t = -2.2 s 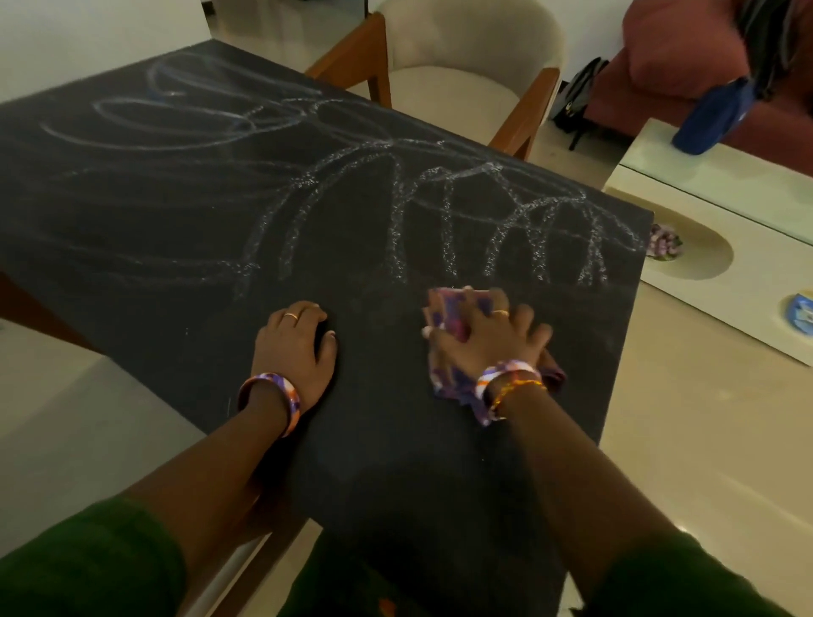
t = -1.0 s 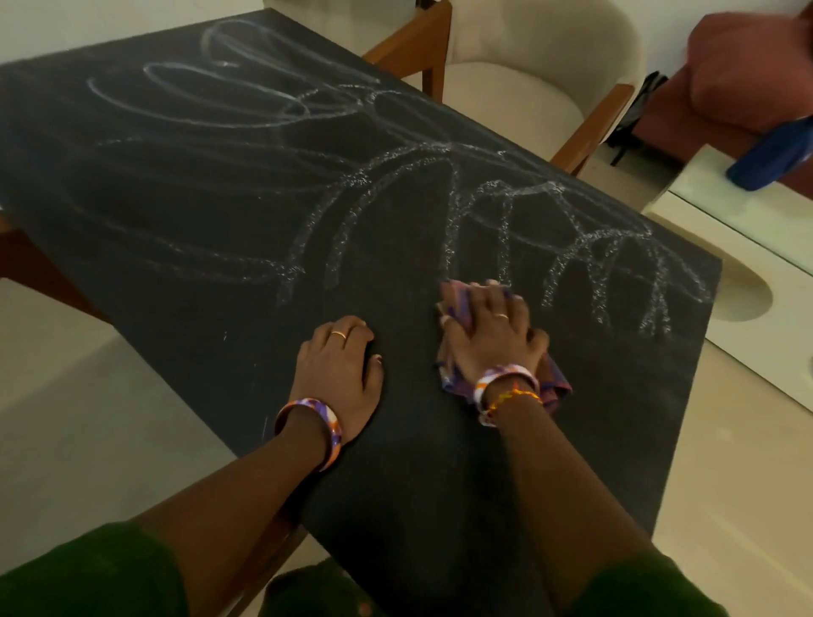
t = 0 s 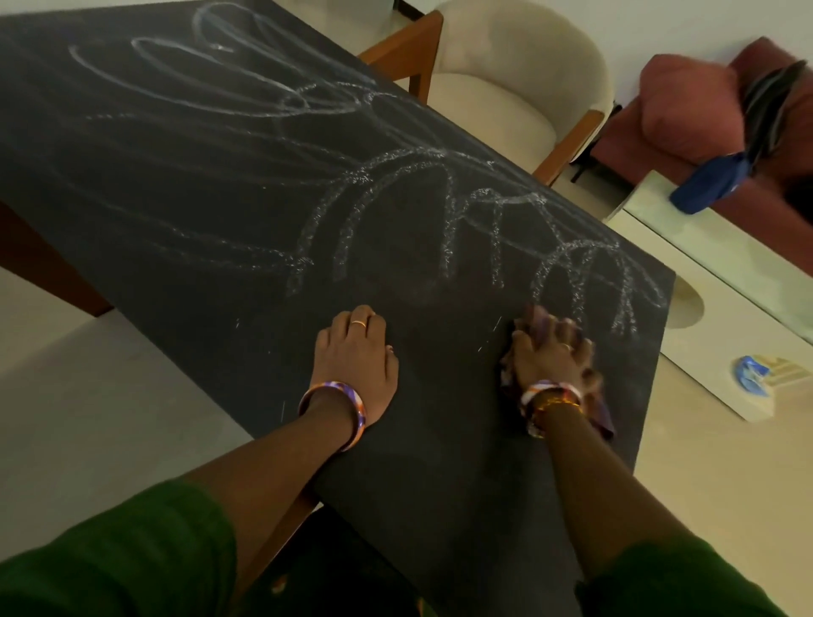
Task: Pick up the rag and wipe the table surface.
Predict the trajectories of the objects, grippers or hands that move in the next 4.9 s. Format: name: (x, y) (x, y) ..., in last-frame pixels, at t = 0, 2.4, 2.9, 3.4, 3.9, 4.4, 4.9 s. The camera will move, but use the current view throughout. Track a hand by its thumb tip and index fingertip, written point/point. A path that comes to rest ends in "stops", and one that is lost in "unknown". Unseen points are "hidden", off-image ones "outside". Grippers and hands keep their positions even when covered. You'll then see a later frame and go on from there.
purple patterned rag: (553, 375) hidden (377, 273) (361, 272) (388, 266) (394, 262) (335, 297)

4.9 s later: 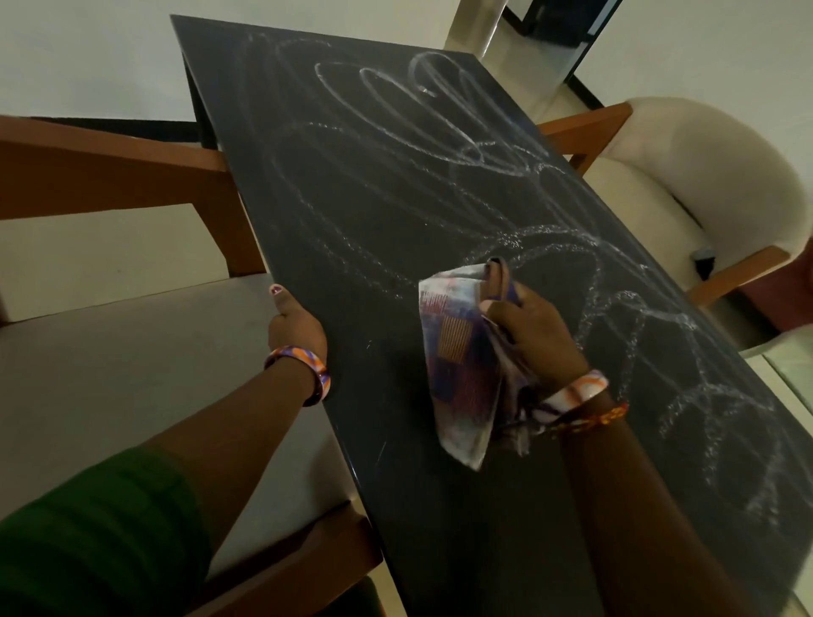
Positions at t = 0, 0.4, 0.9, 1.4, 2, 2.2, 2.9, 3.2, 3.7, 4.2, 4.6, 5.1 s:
purple patterned rag: (470, 359) (481, 378) (529, 344) (522, 338) (652, 535) (639, 552) (805, 567) outside (802, 535) (808, 469) outside (806, 512)
left hand: (276, 289)/(308, 310) (277, 299)/(302, 314) (280, 286)/(303, 310) (275, 292)/(312, 311) (278, 294)/(258, 309) (259, 295)/(274, 307) (650, 563)/(610, 512) (652, 559)/(615, 519) (652, 551)/(610, 515) (647, 530)/(605, 513) (723, 527)/(684, 514) (730, 523)/(689, 511)
right hand: (482, 308)/(467, 289) (400, 348)/(441, 305) (469, 318)/(477, 283) (485, 308)/(492, 278) (610, 483)/(624, 442) (598, 492)/(617, 453) (763, 524)/(761, 483) outside/(704, 574) (754, 516)/(733, 466) (766, 458)/(766, 418) (802, 498)/(769, 457) (809, 543)/(772, 507)

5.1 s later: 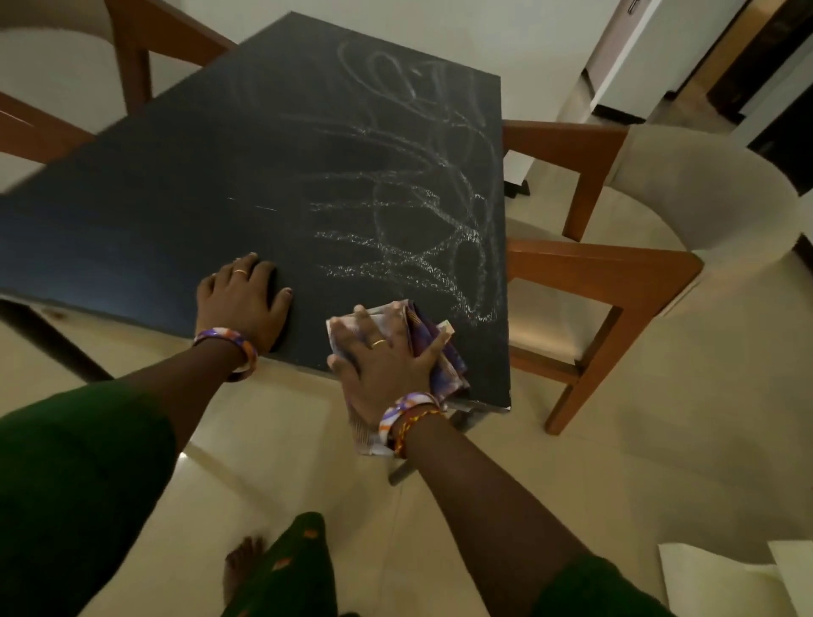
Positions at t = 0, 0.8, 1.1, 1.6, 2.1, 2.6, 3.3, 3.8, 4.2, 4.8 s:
purple patterned rag: (394, 369) (484, 400) (381, 362) (467, 385) (493, 357) (485, 367) (481, 308) (482, 329) (482, 397) (477, 376)
left hand: (287, 287)/(268, 263) (279, 283)/(268, 265) stops
right hand: (345, 355)/(343, 316) (428, 409)/(430, 357) (327, 384)/(320, 330) (410, 399)/(400, 347) (461, 334)/(460, 303) (451, 338)/(451, 301) (451, 284)/(465, 257) (461, 293)/(476, 272) (463, 351)/(480, 317) (464, 329)/(482, 302)

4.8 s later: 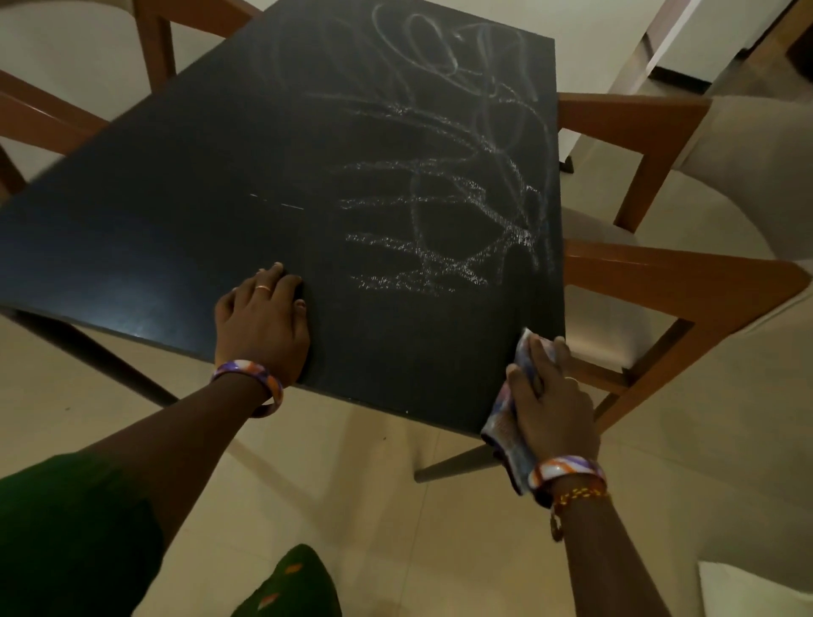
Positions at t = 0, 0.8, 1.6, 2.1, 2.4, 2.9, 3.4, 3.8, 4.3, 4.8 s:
purple patterned rag: (527, 410) (523, 318) (401, 344) (316, 314) (482, 350) (405, 296) (369, 281) (528, 336) (452, 278) (396, 269)
left hand: (300, 300)/(295, 274) (301, 300)/(296, 274) (309, 298)/(304, 274) (254, 252)/(264, 216) (257, 255)/(266, 228) (257, 262)/(284, 227) (278, 236)/(288, 219) (274, 234)/(299, 196) (255, 259)/(299, 203) (266, 255)/(298, 200)
right hand: (514, 355)/(535, 322) (474, 283)/(493, 256) (372, 313)/(381, 273) (275, 286)/(285, 250) (454, 307)/(474, 282) (378, 254)/(388, 233) (341, 248)/(348, 224) (502, 287)/(519, 268) (424, 239)/(434, 217) (360, 235)/(368, 211)

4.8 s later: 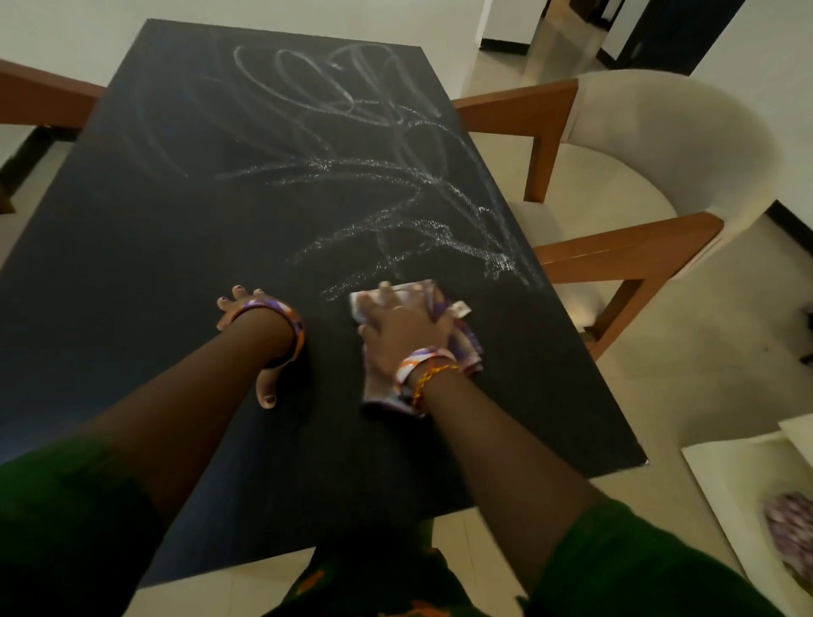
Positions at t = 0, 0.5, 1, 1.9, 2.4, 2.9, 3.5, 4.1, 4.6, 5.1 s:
purple patterned rag: (412, 343) (553, 335) (421, 315) (504, 296) (372, 310) (508, 291) (533, 297) (478, 300) (405, 337) (542, 320)
left hand: (265, 384)/(264, 303) (260, 392)/(275, 310) (262, 392)/(272, 305) (263, 385)/(272, 309) (262, 380)/(265, 313) (271, 400)/(255, 315) (266, 404)/(261, 326) (267, 404)/(263, 326) (272, 403)/(272, 293) (274, 395)/(271, 289)
right hand: (362, 323)/(355, 292) (526, 300)/(527, 278) (392, 294)/(385, 267) (470, 268)/(469, 249) (330, 289)/(320, 264) (477, 266)/(477, 251) (501, 268)/(501, 251) (435, 283)/(427, 257) (356, 326)/(341, 295) (504, 292)/(514, 269)

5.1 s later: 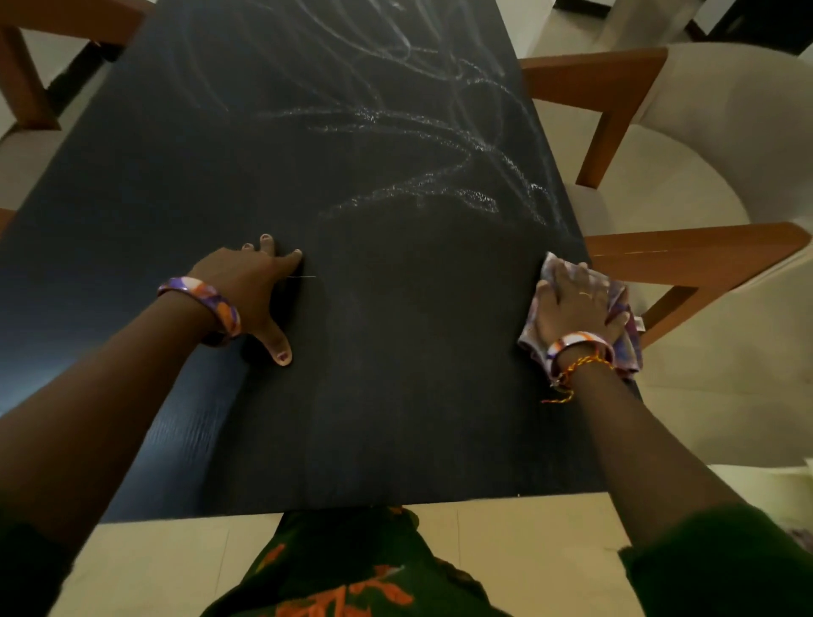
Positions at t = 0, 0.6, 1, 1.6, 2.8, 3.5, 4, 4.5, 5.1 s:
purple patterned rag: (582, 318) (368, 191) (371, 288) (412, 296) (513, 217) (555, 241) (465, 248) (501, 266) (559, 230)
left hand: (292, 355)/(301, 244) (261, 223)/(238, 196) (255, 221)/(237, 194) (256, 223)/(238, 195) (367, 184)/(362, 162) (367, 183)/(363, 165) (367, 187)/(362, 169) stops
right hand: (546, 282)/(560, 258) (322, 178)/(322, 153) (316, 285)/(307, 250) (360, 291)/(356, 247) (478, 188)/(484, 167) (527, 215)/(530, 194) (429, 222)/(429, 193) (457, 228)/(464, 201) (536, 196)/(544, 182)

